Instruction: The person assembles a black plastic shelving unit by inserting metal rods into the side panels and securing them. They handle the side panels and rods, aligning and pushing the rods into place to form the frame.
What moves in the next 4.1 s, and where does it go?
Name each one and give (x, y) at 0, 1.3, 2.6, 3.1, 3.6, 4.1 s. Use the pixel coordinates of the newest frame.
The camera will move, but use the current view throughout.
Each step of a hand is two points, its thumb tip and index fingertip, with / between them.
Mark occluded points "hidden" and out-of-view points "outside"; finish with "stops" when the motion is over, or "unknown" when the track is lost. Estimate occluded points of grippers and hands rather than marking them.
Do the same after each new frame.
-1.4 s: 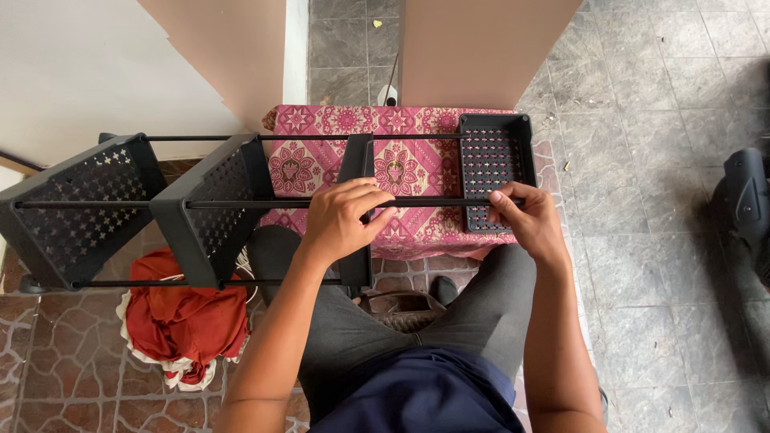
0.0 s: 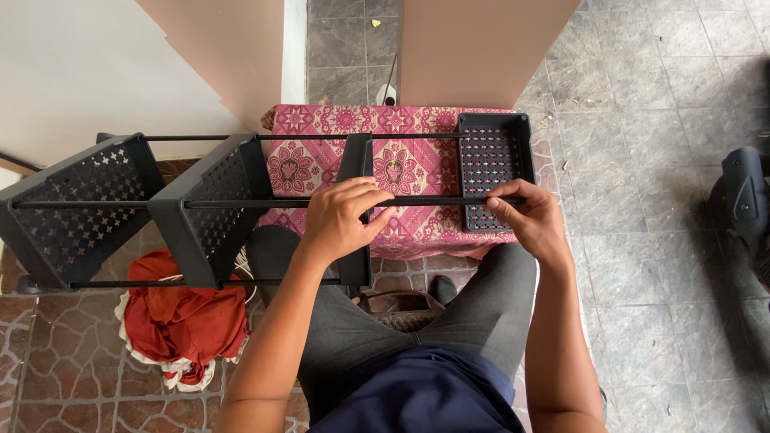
right hand: (490, 200)/(489, 197) (495, 190)/(488, 205) (495, 191)/(492, 203) (494, 195)/(494, 196) (500, 185)/(495, 201) (495, 192)/(499, 200)

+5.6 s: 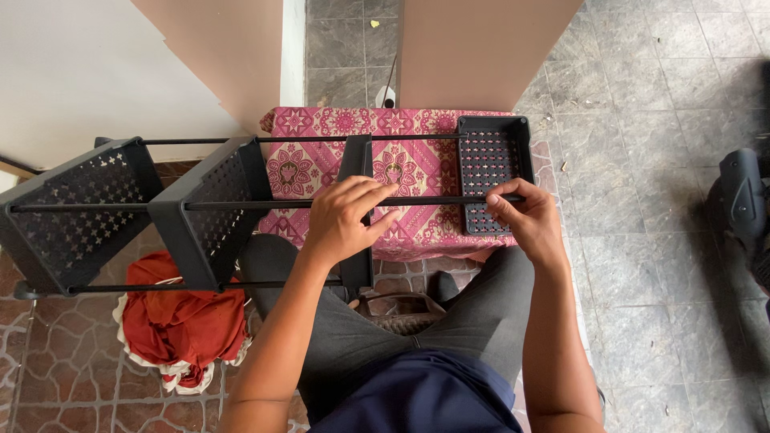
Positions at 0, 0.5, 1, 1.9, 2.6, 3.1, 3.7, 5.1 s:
left hand: (397, 212)/(393, 190) (397, 209)/(395, 198) (403, 208)/(408, 195) (400, 207)/(405, 193) stops
right hand: (488, 197)/(490, 198) (496, 192)/(491, 201) (497, 188)/(491, 196) (496, 191)/(491, 196) (506, 185)/(495, 206) (503, 190)/(497, 203) stops

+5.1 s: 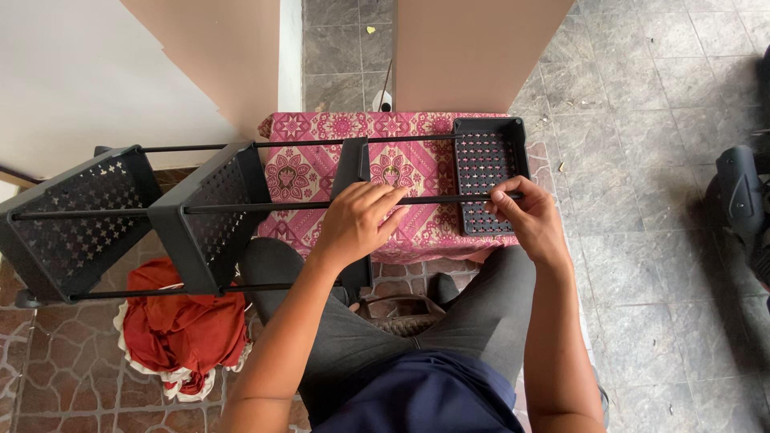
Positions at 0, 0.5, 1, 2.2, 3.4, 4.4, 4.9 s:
black plastic shelving unit: (212, 216) (212, 216) (210, 216) (214, 217) (231, 209) (223, 214) (223, 212)
black metal rod: (444, 198) (444, 197) (443, 196) (476, 184) hidden hidden hidden
left hand: (406, 210)/(404, 191) (401, 207)/(404, 195) (403, 207)/(404, 190) (416, 235)/(401, 209) (399, 207)/(399, 186) (379, 235)/(329, 215) (389, 238)/(337, 211)
right hand: (495, 192)/(493, 196) (497, 196)/(499, 183) (495, 194)/(497, 194) (467, 193)/(454, 191) (414, 224)/(407, 209) (358, 268)/(366, 268) (366, 273)/(362, 266)

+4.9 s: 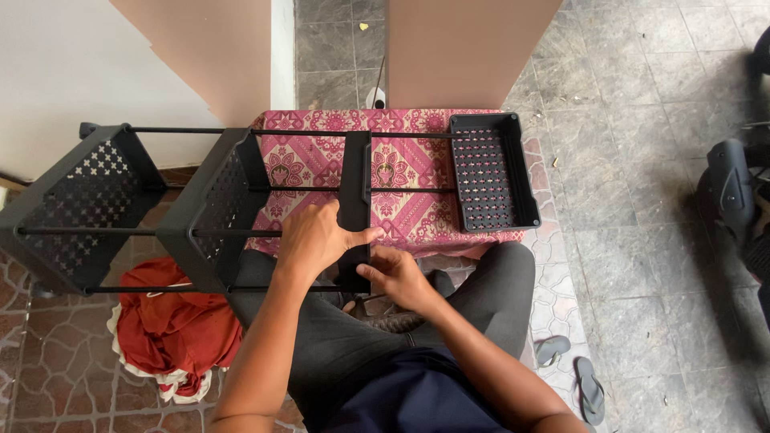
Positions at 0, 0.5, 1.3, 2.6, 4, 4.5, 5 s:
black plastic shelving unit: (217, 210) (227, 214) (228, 221) (242, 189) (261, 195) (248, 200) (243, 189)
left hand: (381, 237)/(330, 209) (380, 252)/(344, 230) (383, 272)/(337, 247) (402, 279)/(359, 232) (394, 244)/(366, 198) (345, 143)/(325, 133) (355, 189)/(330, 178)
right hand: (359, 272)/(355, 265) (362, 197)/(359, 192) (350, 198)/(354, 212) (364, 210)/(376, 203) (384, 216)/(397, 218) (382, 228)/(399, 231) (386, 241)/(398, 234)

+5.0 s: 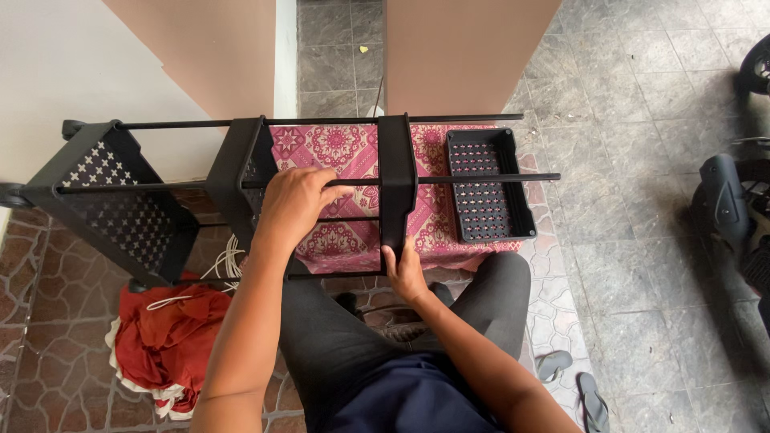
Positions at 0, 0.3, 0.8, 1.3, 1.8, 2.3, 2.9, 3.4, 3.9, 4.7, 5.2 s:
black metal rod: (487, 178) (487, 178) (487, 178) (487, 178) (487, 178) (482, 212) (487, 212) (488, 196) (490, 193) (473, 193) (472, 191)
left hand: (352, 194)/(328, 185) (348, 200)/(328, 189) (351, 217)/(327, 208) (399, 232)/(380, 177) (412, 234)/(406, 184) (404, 232)/(397, 178) (408, 233)/(402, 178) (404, 214)/(404, 168) (421, 223)/(417, 213) stops
right hand: (385, 247)/(397, 240) (384, 248)/(391, 234) (385, 213)/(390, 207) (395, 222)/(395, 215) (451, 249)/(431, 217) (513, 196)/(509, 212) (500, 202)/(507, 228) (497, 195)/(497, 219) (498, 200)/(495, 223) (503, 209)/(503, 229) (471, 222)/(482, 238)

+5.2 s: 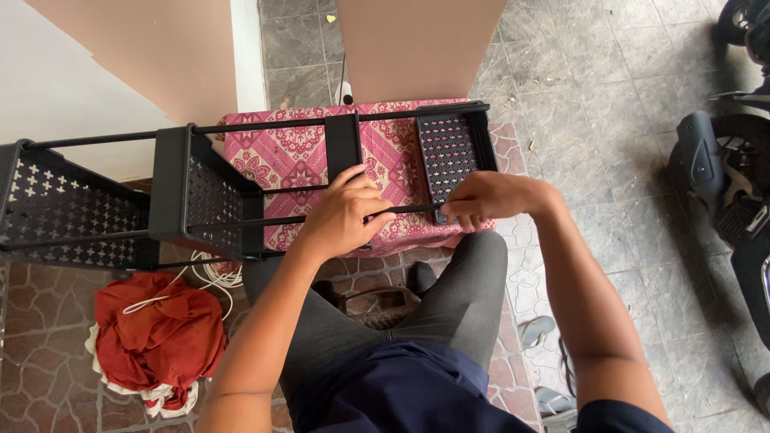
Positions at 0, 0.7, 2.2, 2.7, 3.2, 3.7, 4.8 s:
right hand: (447, 210)/(459, 225) (436, 217)/(454, 209) (436, 212)/(464, 205) (460, 197)/(484, 217) (461, 187)/(467, 214) (443, 210)/(465, 212) (454, 203)/(456, 213)

